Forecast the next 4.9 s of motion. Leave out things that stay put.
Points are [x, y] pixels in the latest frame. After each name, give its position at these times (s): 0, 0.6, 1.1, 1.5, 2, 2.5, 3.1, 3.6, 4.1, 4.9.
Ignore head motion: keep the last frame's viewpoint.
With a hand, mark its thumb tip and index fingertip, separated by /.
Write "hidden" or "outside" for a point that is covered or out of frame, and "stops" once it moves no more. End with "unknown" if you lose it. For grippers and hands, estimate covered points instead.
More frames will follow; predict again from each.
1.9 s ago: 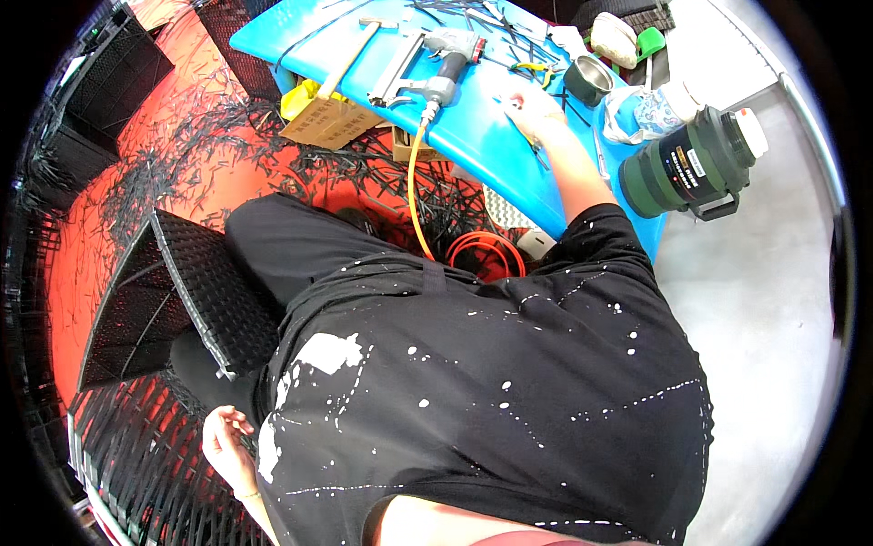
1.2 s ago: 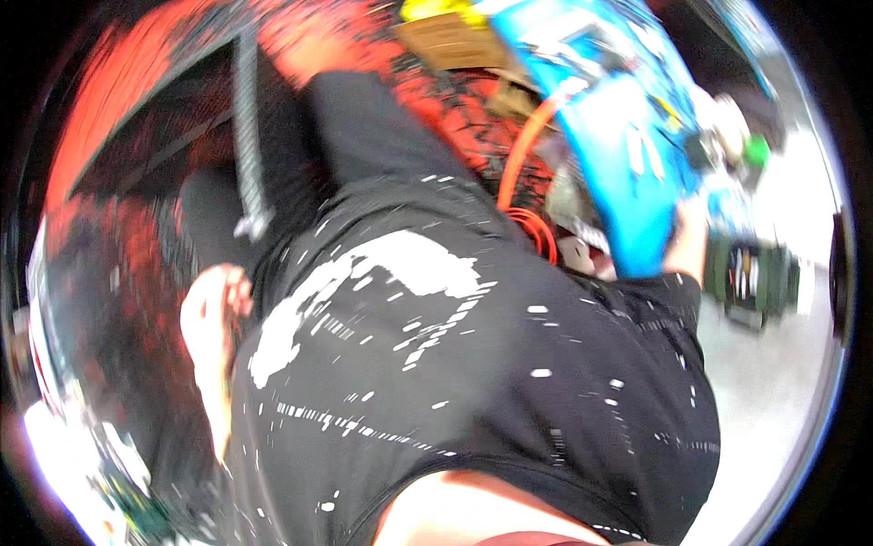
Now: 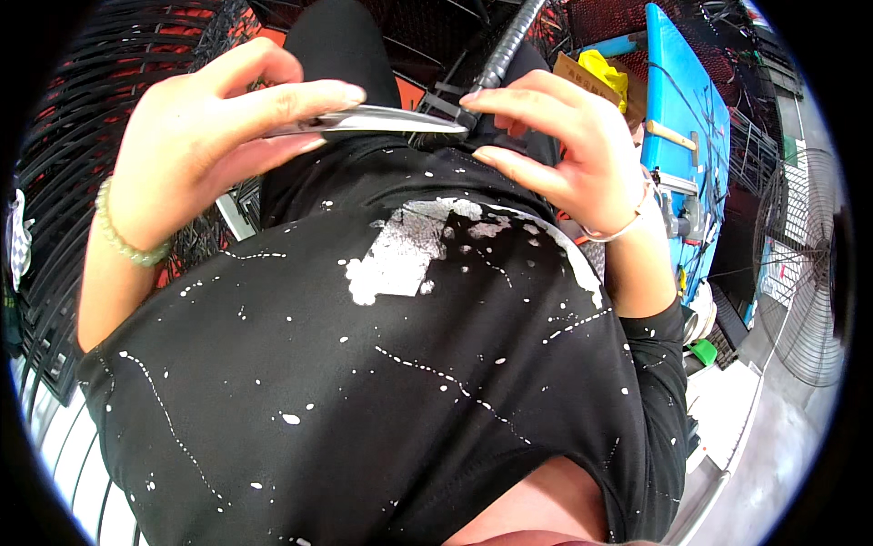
pointed metal weaving tool: [366, 120] [357, 89] [376, 85] [389, 95] [379, 88] [351, 86] [314, 85] [343, 90] [366, 101] [403, 113]
black woven wicker panel: [491, 55] [476, 51] [487, 42] [493, 39] [491, 34] [479, 45] [457, 32] [473, 40] [486, 46] [517, 67]
left hand: [284, 139]/[344, 91] [356, 102]/[393, 63] [361, 99]/[359, 70] [378, 109]/[359, 76] [368, 99]/[373, 67] [390, 111]/[383, 87] [324, 81]/[342, 50] [329, 86]/[355, 55] [326, 97]/[355, 65] [372, 123]/[385, 96]
right hand: [491, 156]/[479, 107] [482, 149]/[472, 123] [480, 142]/[473, 116] [482, 142]/[470, 117] [482, 143]/[471, 118] [490, 148]/[487, 125] [455, 139]/[453, 113] [472, 160]/[479, 134] [467, 143]/[468, 114] [505, 175]/[505, 145]

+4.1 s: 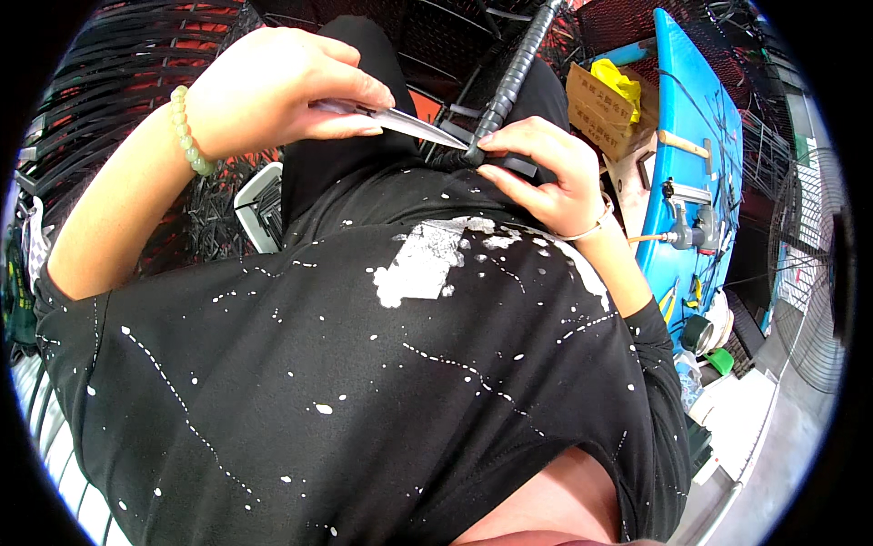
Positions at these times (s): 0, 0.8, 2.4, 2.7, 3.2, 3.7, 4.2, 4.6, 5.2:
pointed metal weaving tool: [386, 119] [420, 141] [435, 158] [436, 156] [438, 155] [443, 154] stops
black woven wicker panel: [502, 66] [531, 93] [527, 92] [529, 91] [535, 90] [523, 88] [520, 81] stops
left hand: [356, 129]/[382, 98] [400, 154]/[411, 128] [415, 168]/[394, 156] [426, 166]/[403, 153] [425, 164]/[408, 152] [425, 165]/[410, 151] [428, 164]/[402, 151] [427, 163]/[405, 151] [426, 164]/[412, 151]
right hand: [489, 172]/[489, 144] [524, 202]/[524, 174] [547, 192]/[530, 171] [543, 177]/[531, 177] [528, 175]/[536, 188] [523, 176]/[534, 191] [547, 167]/[532, 191] [559, 168]/[533, 177] [542, 167]/[547, 182]

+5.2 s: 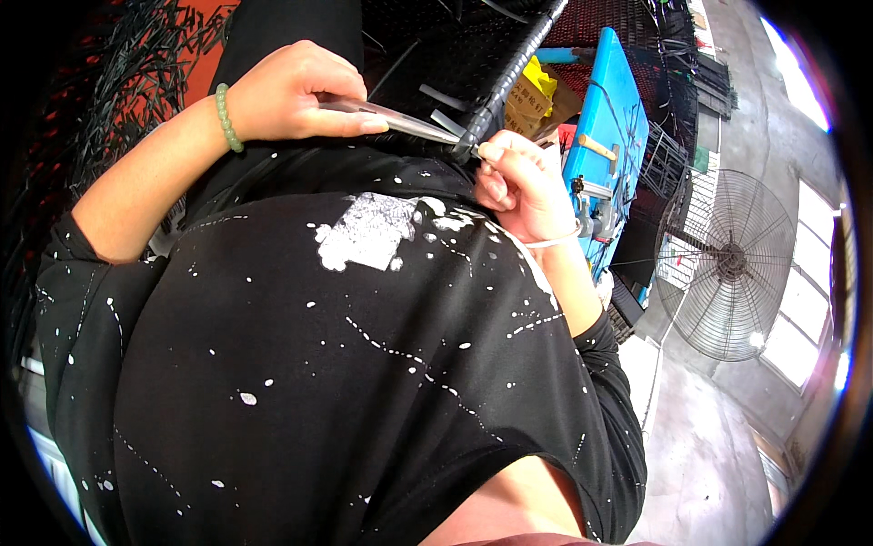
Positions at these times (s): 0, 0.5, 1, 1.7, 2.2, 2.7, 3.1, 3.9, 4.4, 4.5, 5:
pointed metal weaving tool: [385, 117] [390, 115] [388, 117] [383, 114] [349, 89] [354, 73] [449, 72] [409, 63] [396, 66] [393, 67] [389, 70]
black woven wicker panel: [491, 66] [490, 64] [486, 66] [485, 65] [484, 60] [491, 61] [486, 65] [472, 79] [469, 78] stops
left hand: [360, 128]/[345, 112] [361, 124]/[346, 109] [365, 124]/[346, 110] [354, 126]/[337, 109] [311, 106]/[297, 97] [326, 88]/[308, 93] [441, 105]/[400, 126] [417, 107]/[399, 130] [398, 113]/[384, 140] [396, 113]/[383, 142] [393, 113]/[374, 145]
right hand: [486, 148]/[488, 161] [476, 152]/[487, 166] [483, 147]/[480, 161] [484, 138]/[478, 160] [477, 133]/[477, 153] [479, 134]/[489, 136] [476, 108]/[456, 133] [450, 150]/[441, 146] [430, 135]/[450, 150] [430, 131]/[451, 146] [415, 143]/[429, 144]

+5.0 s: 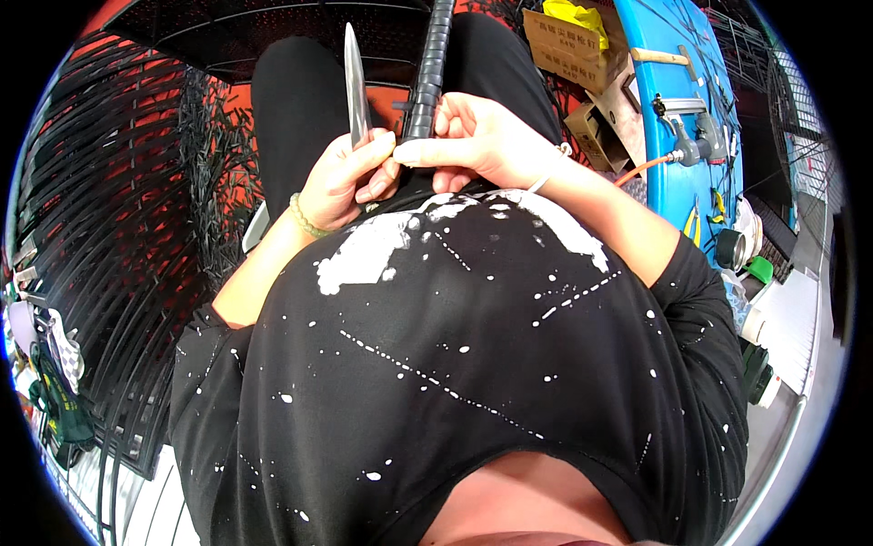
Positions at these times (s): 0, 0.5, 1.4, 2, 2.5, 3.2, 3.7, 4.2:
pointed metal weaving tool: [357, 102] [357, 88] [356, 95] [390, 69] [401, 78] [384, 76] [354, 79] [331, 82]
black woven wicker panel: [423, 61] [429, 53] [423, 65] [420, 50] [412, 60] [422, 59] [424, 46] [404, 75]
left hand: [385, 132]/[385, 166] [380, 119]/[383, 151] [399, 134]/[398, 173] [380, 89]/[393, 148] [423, 117]/[421, 152] [415, 111]/[414, 148] [399, 114]/[391, 143] [373, 124]/[366, 157]
right hand: [404, 150]/[439, 139] [454, 134]/[445, 123] [440, 133]/[441, 128] [417, 130]/[439, 148] [447, 111]/[438, 135] [428, 127]/[436, 142] [685, 120]/[670, 135] [714, 149]/[693, 156]

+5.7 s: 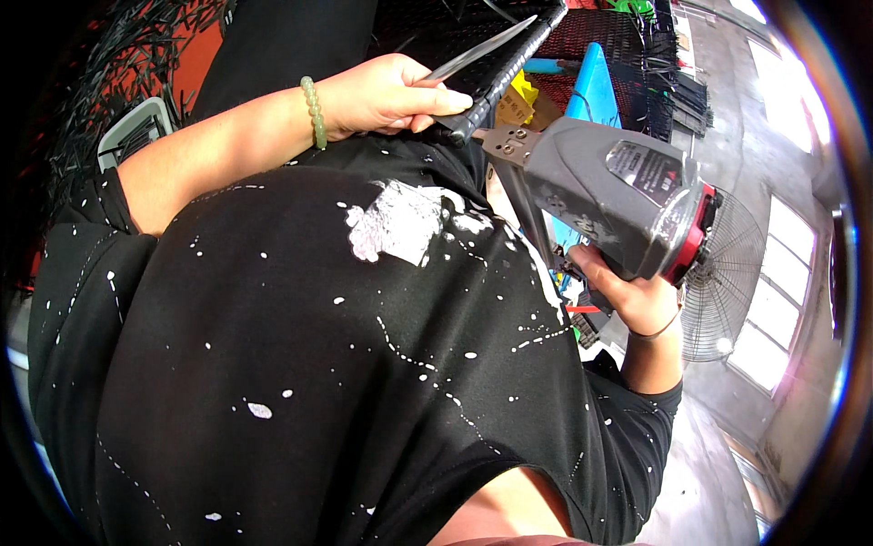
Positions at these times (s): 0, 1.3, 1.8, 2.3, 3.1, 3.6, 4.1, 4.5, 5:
pointed metal weaving tool: [464, 60] [469, 60] [454, 50] [456, 53] [446, 47] [445, 46] [394, 23] [377, 17] [304, 9]
gray pneumatic staple gun: [600, 191] [601, 169] [587, 177] [590, 169] [578, 160] [578, 160] [620, 225] [571, 224] [542, 230]
black woven wicker panel: [491, 61] [494, 51] [490, 51] [492, 50] [487, 49] [489, 49] [450, 55] [421, 43] [400, 25]
left hand: [458, 105]/[428, 126] [464, 104]/[424, 127] [458, 94]/[421, 114] [452, 99]/[435, 117] [449, 91]/[427, 112] [449, 90]/[417, 110] [401, 68]/[367, 90] [375, 88]/[348, 79] [310, 56]/[289, 74]
right hand: [576, 273]/[586, 226] [594, 255]/[609, 201] [566, 256]/[579, 209] [579, 252]/[592, 198] [568, 233]/[578, 216] [569, 248]/[579, 213] [604, 247]/[605, 221] [567, 233]/[565, 219] [553, 239]/[547, 225]

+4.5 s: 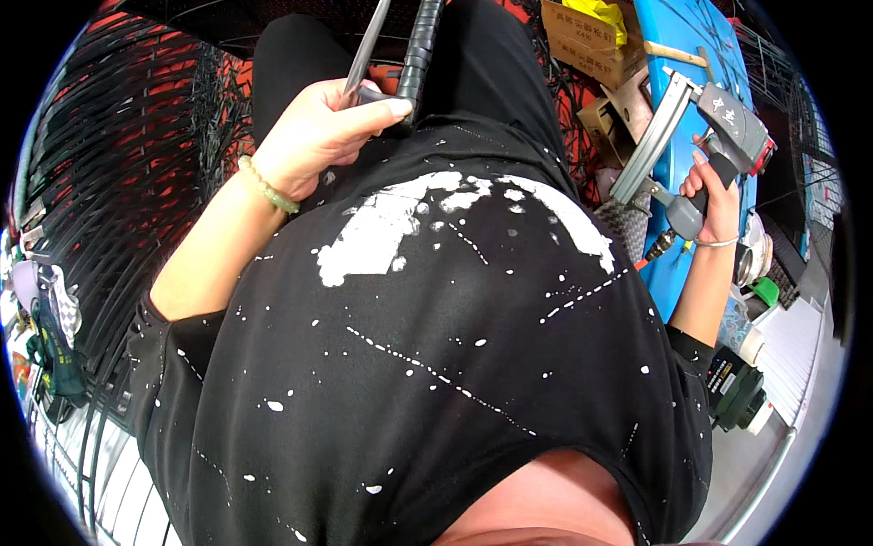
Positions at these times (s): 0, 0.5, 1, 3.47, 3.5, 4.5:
pointed metal weaving tool: [364, 55] [311, 85] [311, 78] [317, 92] stops
gray pneumatic staple gun: [703, 143] [689, 158] [699, 168] hidden hidden [680, 124]
black woven wicker panel: [416, 48] [392, 44] [393, 39] outside outside [440, 15]
left hand: [407, 105]/[384, 109] [342, 111]/[340, 130] [337, 107]/[342, 124] [346, 119]/[355, 140] stops
right hand: [698, 155]/[693, 140] [701, 166]/[691, 151] [714, 172]/[700, 175] [457, 105]/[423, 76] [456, 105]/[421, 77] [491, 110]/[492, 94]

